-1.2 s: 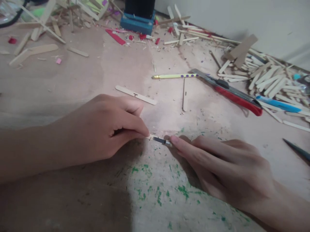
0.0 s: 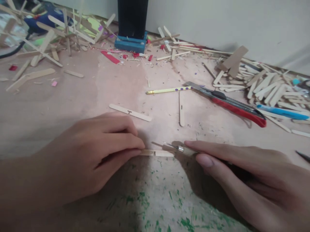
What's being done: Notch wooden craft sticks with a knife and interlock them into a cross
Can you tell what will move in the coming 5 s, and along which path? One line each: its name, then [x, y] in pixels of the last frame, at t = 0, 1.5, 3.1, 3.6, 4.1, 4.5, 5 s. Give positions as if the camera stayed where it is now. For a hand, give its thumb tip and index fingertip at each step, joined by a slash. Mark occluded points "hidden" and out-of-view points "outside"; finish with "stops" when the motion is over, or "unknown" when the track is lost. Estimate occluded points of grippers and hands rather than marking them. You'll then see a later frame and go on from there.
craft knife with wooden handle: [190, 153] [176, 157] [176, 158] [171, 157] [175, 157] [178, 157] [174, 156]
left hand: [136, 144]/[144, 154] [136, 140]/[139, 155] [140, 139]/[139, 155] [137, 137]/[138, 157] [138, 139]/[137, 158] [138, 140]/[135, 159] [137, 136]/[129, 161]
right hand: [176, 177]/[170, 146] [188, 162]/[166, 150] [176, 180]/[161, 154] [200, 183]/[169, 161] unknown

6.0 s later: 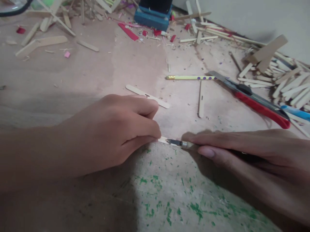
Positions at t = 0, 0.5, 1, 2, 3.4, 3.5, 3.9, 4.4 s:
craft knife with wooden handle: [194, 147] [197, 147] [195, 147] [190, 144] [186, 145] [188, 146] [187, 146] hidden
left hand: [159, 124]/[146, 145] [158, 125]/[146, 146] [160, 126]/[148, 145] [160, 123]/[146, 143] [155, 126]/[150, 141] [153, 126]/[150, 141] [153, 124]/[151, 141] [150, 123]/[153, 142]
right hand: [201, 148]/[188, 145] [204, 149]/[188, 144] [216, 152]/[189, 142] [216, 149]/[190, 143] [211, 153]/[189, 147] [210, 154]/[189, 147] [204, 153]/[189, 144] unknown

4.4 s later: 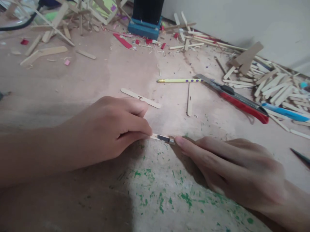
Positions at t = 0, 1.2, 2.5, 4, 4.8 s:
craft knife with wooden handle: hidden [187, 140] hidden [182, 138] [192, 133]
left hand: [143, 121]/[147, 139] [147, 128]/[150, 141] [147, 122]/[145, 141] [148, 127]/[146, 141] [147, 129]/[147, 142]

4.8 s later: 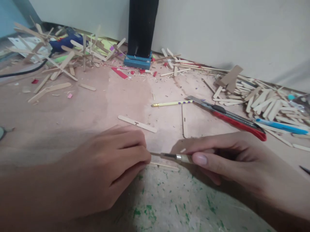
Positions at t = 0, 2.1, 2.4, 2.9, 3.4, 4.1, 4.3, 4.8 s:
craft knife with wooden handle: [189, 159] [175, 186] [181, 175] [187, 163] [187, 159] [182, 163] [190, 176] [190, 176]
notched wooden craft stick: [158, 165] [154, 173] [156, 172] [156, 164] [154, 160] [159, 176] [153, 163] [153, 142]
slotted wooden craft stick: [185, 121] [185, 121] [185, 121] [185, 121] [185, 121] [185, 121] [185, 121] [174, 124]
left hand: [143, 158]/[144, 171] [141, 156]/[139, 174] [140, 157]/[140, 174] [144, 154]/[144, 165] [145, 157]/[146, 162] [133, 163]/[159, 175] [143, 159]/[156, 167] [138, 147]/[143, 153]
right hand: [186, 161]/[180, 169] [174, 189]/[162, 177] [179, 178]/[168, 167] [184, 164]/[174, 157] [182, 161]/[173, 155] [184, 160]/[173, 153] [201, 134]/[189, 132] [175, 127]/[179, 122]

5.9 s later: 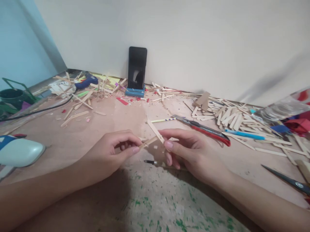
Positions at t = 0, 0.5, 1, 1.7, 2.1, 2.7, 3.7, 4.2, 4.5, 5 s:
notched wooden craft stick: [147, 143] [146, 144] [145, 143] [149, 147] [149, 149] [150, 149] [150, 152] [150, 153] [145, 146] [130, 118]
slotted wooden craft stick: [158, 135] [160, 136] [158, 137] [149, 144] [147, 147] [148, 147] [144, 149] [143, 149] [139, 145] [126, 118]
left hand: [139, 147]/[141, 151] [138, 144]/[143, 149] [139, 142]/[142, 145] [139, 149]/[144, 151] [141, 151]/[144, 154] [140, 150]/[143, 153] [141, 155]/[145, 157] [141, 155]/[143, 157] [142, 151]/[139, 149] [133, 130]/[125, 124]
right hand: [160, 141]/[152, 135] [159, 145]/[156, 150] [157, 145]/[158, 153] [152, 150]/[153, 165] [149, 152]/[145, 164] [147, 158]/[139, 157] [146, 159]/[136, 159] [146, 161]/[135, 158] [150, 154]/[144, 151] [139, 144]/[141, 136]

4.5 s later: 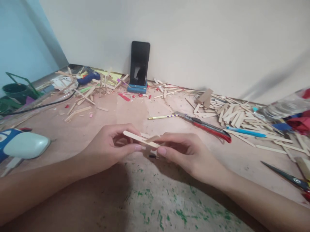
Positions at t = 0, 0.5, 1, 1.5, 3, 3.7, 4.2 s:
notched wooden craft stick: [148, 141] [134, 113] [142, 124] [139, 126] [139, 136] [139, 138] [140, 140]
slotted wooden craft stick: [141, 140] [129, 113] [139, 123] [136, 125] [138, 134] [140, 139] [139, 136]
craft stick with T-shaped notch: [144, 135] [144, 135] [151, 129] [159, 124] [159, 123] [154, 131] [158, 132]
left hand: [144, 146]/[142, 144] [136, 124]/[128, 119] [144, 132]/[136, 128] [142, 135]/[135, 131] [150, 148]/[137, 138] [150, 144]/[145, 145] [149, 143]/[139, 138]
right hand: [153, 148]/[147, 146] [141, 139]/[143, 132] [146, 132]/[148, 125] [152, 128]/[154, 130] [153, 131]/[158, 130] [148, 143]/[153, 136] [147, 145]/[158, 136]

